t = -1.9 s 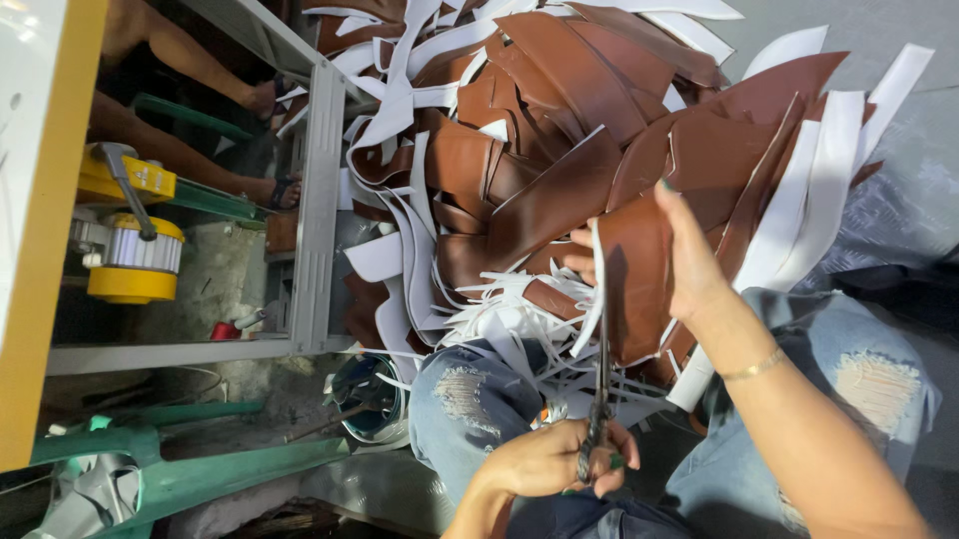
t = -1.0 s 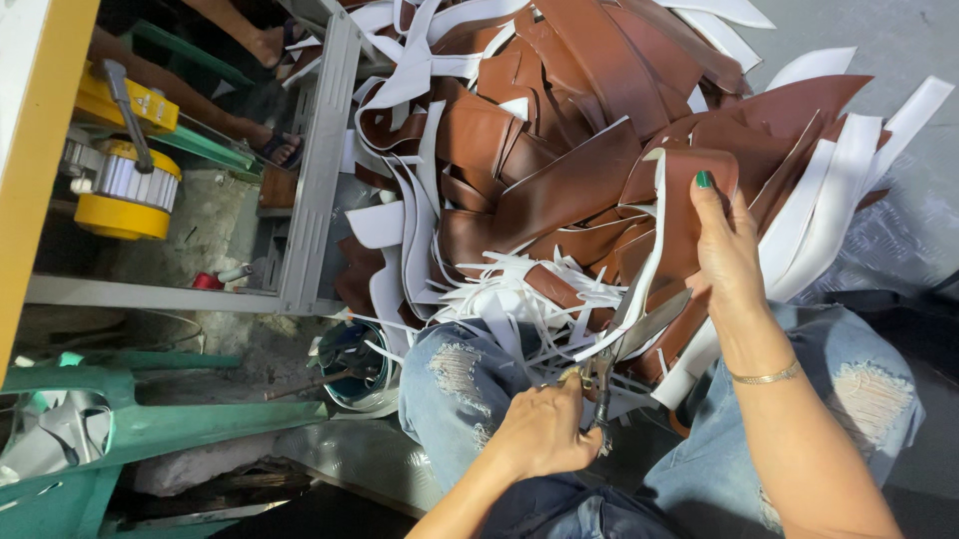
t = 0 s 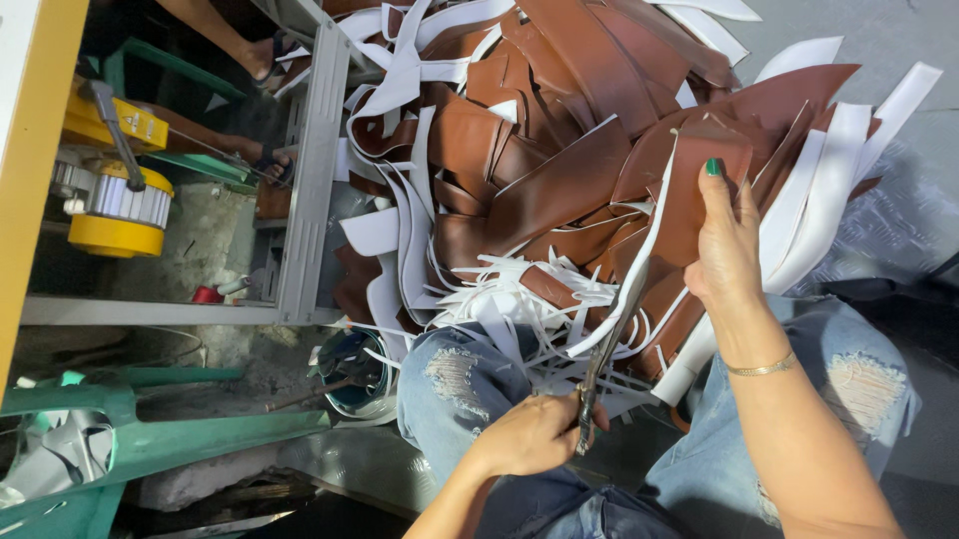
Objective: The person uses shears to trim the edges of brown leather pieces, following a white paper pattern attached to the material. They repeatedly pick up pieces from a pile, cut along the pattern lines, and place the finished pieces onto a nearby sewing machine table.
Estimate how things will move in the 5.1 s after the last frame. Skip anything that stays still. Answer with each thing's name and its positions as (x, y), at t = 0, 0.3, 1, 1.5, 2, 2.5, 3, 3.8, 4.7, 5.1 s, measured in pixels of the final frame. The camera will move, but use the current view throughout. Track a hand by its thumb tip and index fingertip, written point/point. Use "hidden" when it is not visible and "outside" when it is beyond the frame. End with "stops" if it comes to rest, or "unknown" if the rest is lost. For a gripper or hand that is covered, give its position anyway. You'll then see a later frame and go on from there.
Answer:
large metal shears: (593, 374) (600, 395) (611, 383) (610, 364) (615, 364) (617, 353) (625, 347) (626, 336) (615, 342) (616, 342)
long narrow brown leather piece: (692, 195) (683, 203) (664, 211) (641, 206) (644, 199) (643, 201) (663, 191) (659, 193) (652, 205) (655, 204)
left hand: (580, 431)/(596, 416) (591, 475)/(614, 475) (608, 473)/(628, 477) (608, 449)/(631, 454) (610, 459)/(647, 452) (627, 441)/(654, 441) (643, 426)/(650, 417) (642, 425)/(657, 417) (631, 425)/(634, 419) (627, 428)/(642, 424)
right hand: (713, 167)/(704, 156) (703, 176)/(693, 158) (669, 187)/(671, 169) (639, 209)/(636, 191) (639, 216)/(640, 189) (645, 221)/(636, 200) (666, 223)/(660, 193) (662, 221)/(654, 196) (635, 238)/(644, 198) (638, 240)/(645, 197)

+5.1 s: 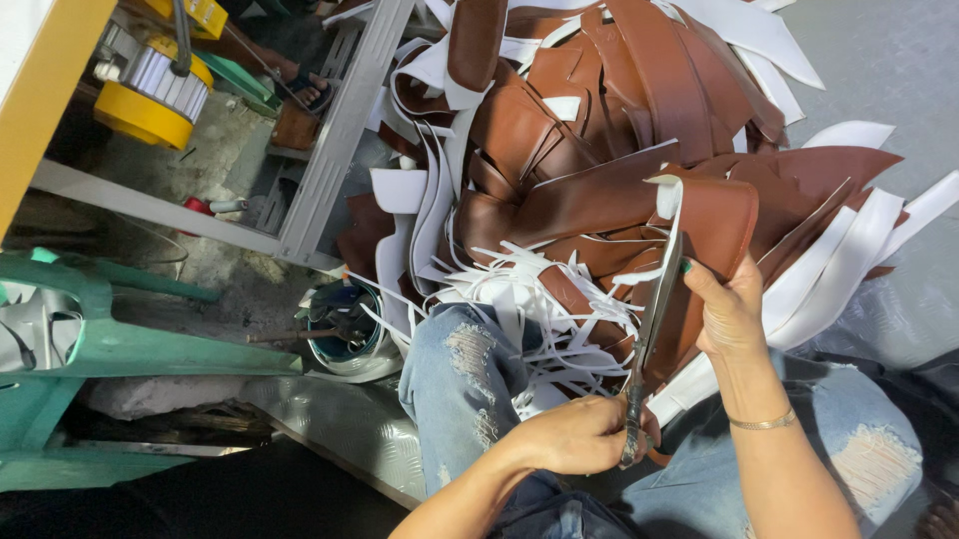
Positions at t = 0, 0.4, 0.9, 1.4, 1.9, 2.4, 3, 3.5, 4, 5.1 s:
large metal shears: (641, 359) (645, 363) (653, 363) (650, 364) (611, 325) (576, 289) (609, 309) (608, 333) (583, 229) (760, 249)
long narrow brown leather piece: (710, 237) (708, 236) (699, 241) (696, 240) (685, 235) (709, 169) (801, 211) (781, 262) (766, 244) (739, 244)
left hand: (640, 443)/(648, 443) (646, 450)/(655, 453) (652, 453)/(676, 454) (664, 452)/(651, 469) (627, 398)/(640, 388) (623, 338)/(609, 334) (635, 365)/(627, 355) (639, 393)/(624, 399) (580, 292)/(569, 278) (646, 301)/(653, 293)
right hand: (686, 267)/(700, 227) (685, 269)/(697, 233) (682, 281)/(688, 238) (680, 284)/(684, 239) (683, 281)/(682, 227) (678, 298)/(698, 216) (746, 236)/(728, 221) (788, 232)/(747, 214) (768, 257)/(707, 226) (703, 252)/(678, 248)

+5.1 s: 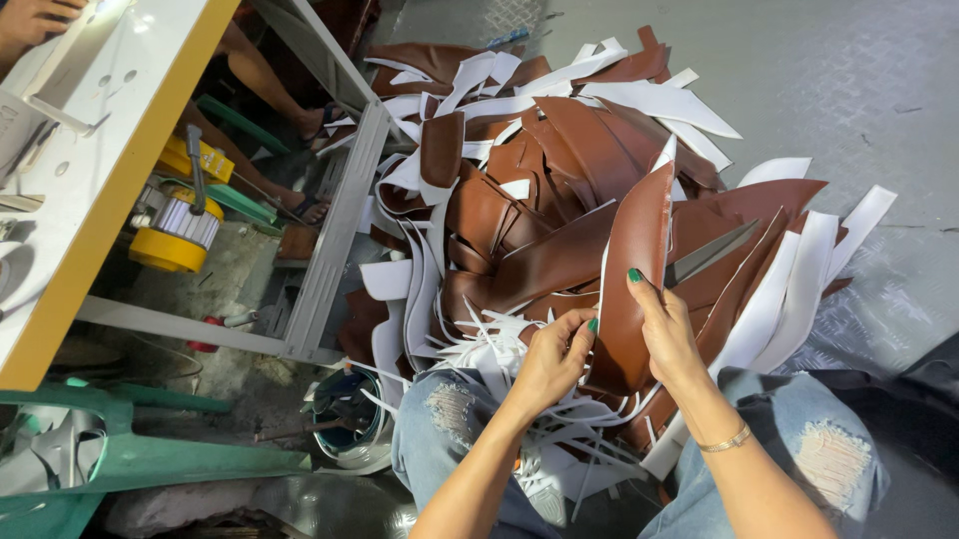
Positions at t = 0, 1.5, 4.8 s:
long narrow brown leather piece: (635, 262) outside (135, 24)
left hand: (593, 325)/(601, 319) (356, 167)/(358, 160) outside

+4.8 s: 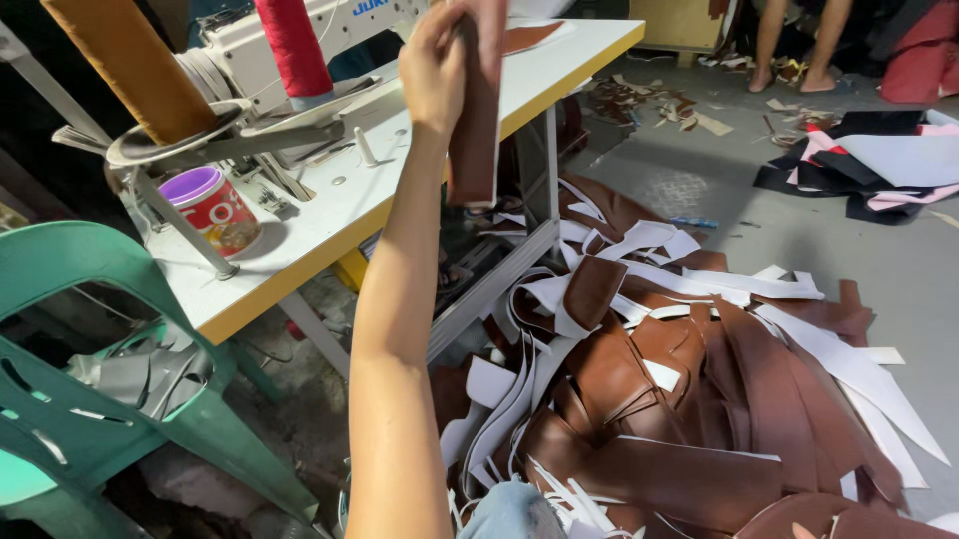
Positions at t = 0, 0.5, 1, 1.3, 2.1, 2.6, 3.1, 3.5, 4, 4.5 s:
large metal shears: hidden hidden hidden outside (578, 318) (590, 303) (745, 284) (758, 426) outside outside
long narrow brown leather piece: (477, 90) (429, 161) (440, 119) (440, 119) (440, 119) (440, 119) hidden hidden hidden hidden
wide curved brown leather piece: (592, 293) (592, 293) (592, 293) (592, 293) (592, 293) (621, 252) (874, 417) outside outside outside
left hand: (456, 42)/(458, 22) (399, 140)/(396, 138) (718, 464)/(729, 453) outside (598, 349)/(594, 350) (595, 326)/(591, 322) (766, 315)/(754, 324) (798, 509)/(803, 491) outside outside

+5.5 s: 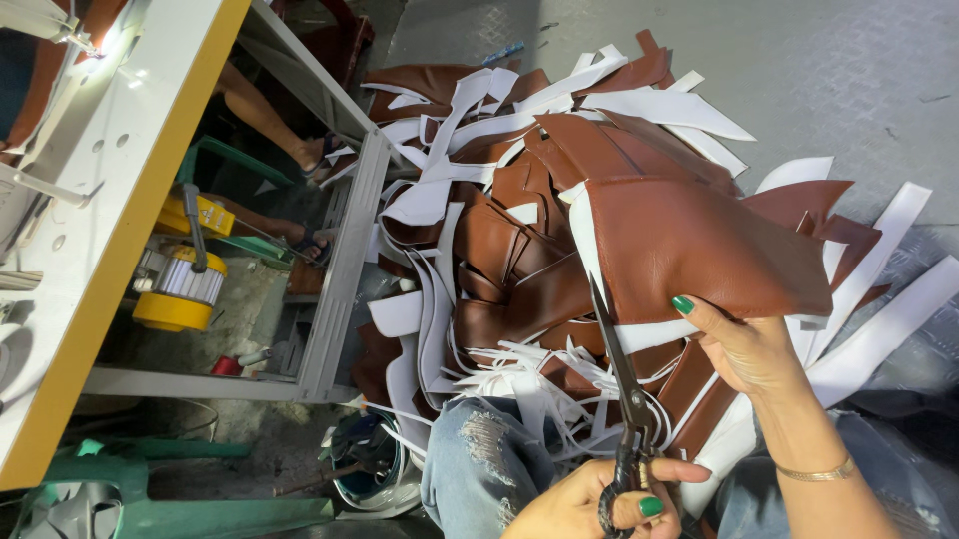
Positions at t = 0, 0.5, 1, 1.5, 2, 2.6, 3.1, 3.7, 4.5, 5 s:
large metal shears: (632, 407) (618, 400) (596, 385) (579, 377) (580, 386) (568, 373) (553, 371) (523, 378) (610, 425) (652, 507)
wide curved brown leather piece: (697, 252) (677, 269) (673, 288) (661, 299) (654, 300) (660, 303) (655, 307) (656, 311) (765, 254) (786, 254)
left hand: (651, 510)/(687, 483) (627, 502)/(676, 469) (615, 477)/(666, 449) (603, 458)/(646, 425) (614, 449)/(635, 416) (599, 432)/(636, 411) (587, 416)/(616, 416) (559, 435)/(594, 419) (642, 499)/(646, 482) outside
right hand: (688, 307)/(695, 264) (680, 322)/(680, 279) (666, 342)/(663, 297) (662, 354)/(658, 309) (660, 356)/(653, 316) (662, 358)/(655, 326) (663, 361)/(653, 332) (690, 358)/(679, 321) (794, 247)/(799, 189) (811, 240)/(814, 179)

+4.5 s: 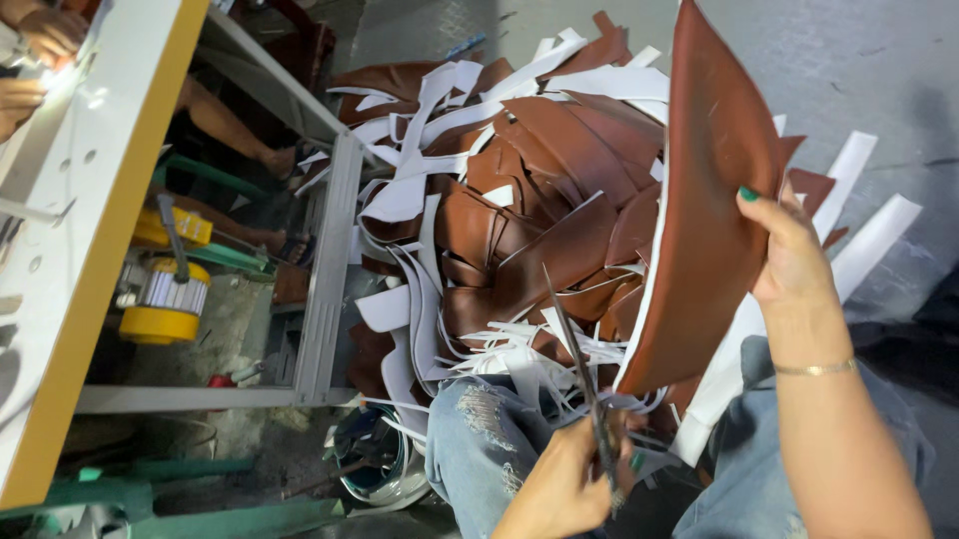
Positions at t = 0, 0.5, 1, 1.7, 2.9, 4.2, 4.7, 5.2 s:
large metal shears: (590, 397) (640, 471) (637, 468) (632, 465) (619, 426) (596, 385) (589, 369) (594, 364)
wide curved brown leather piece: (712, 210) (725, 209) (711, 219) (709, 222) (683, 220) (654, 227) (652, 221) (648, 228)
left hand: (627, 463)/(630, 447) outside outside outside (636, 518)/(650, 513) (610, 463)/(634, 441) (598, 455)/(608, 417) (600, 448)/(627, 424)
right hand: (743, 200)/(743, 144) (758, 191)/(755, 132) (746, 199)/(749, 135) (743, 202)/(748, 137) (712, 213)/(717, 145) (684, 235)/(678, 180) (679, 240)/(672, 184) (673, 247)/(663, 194)

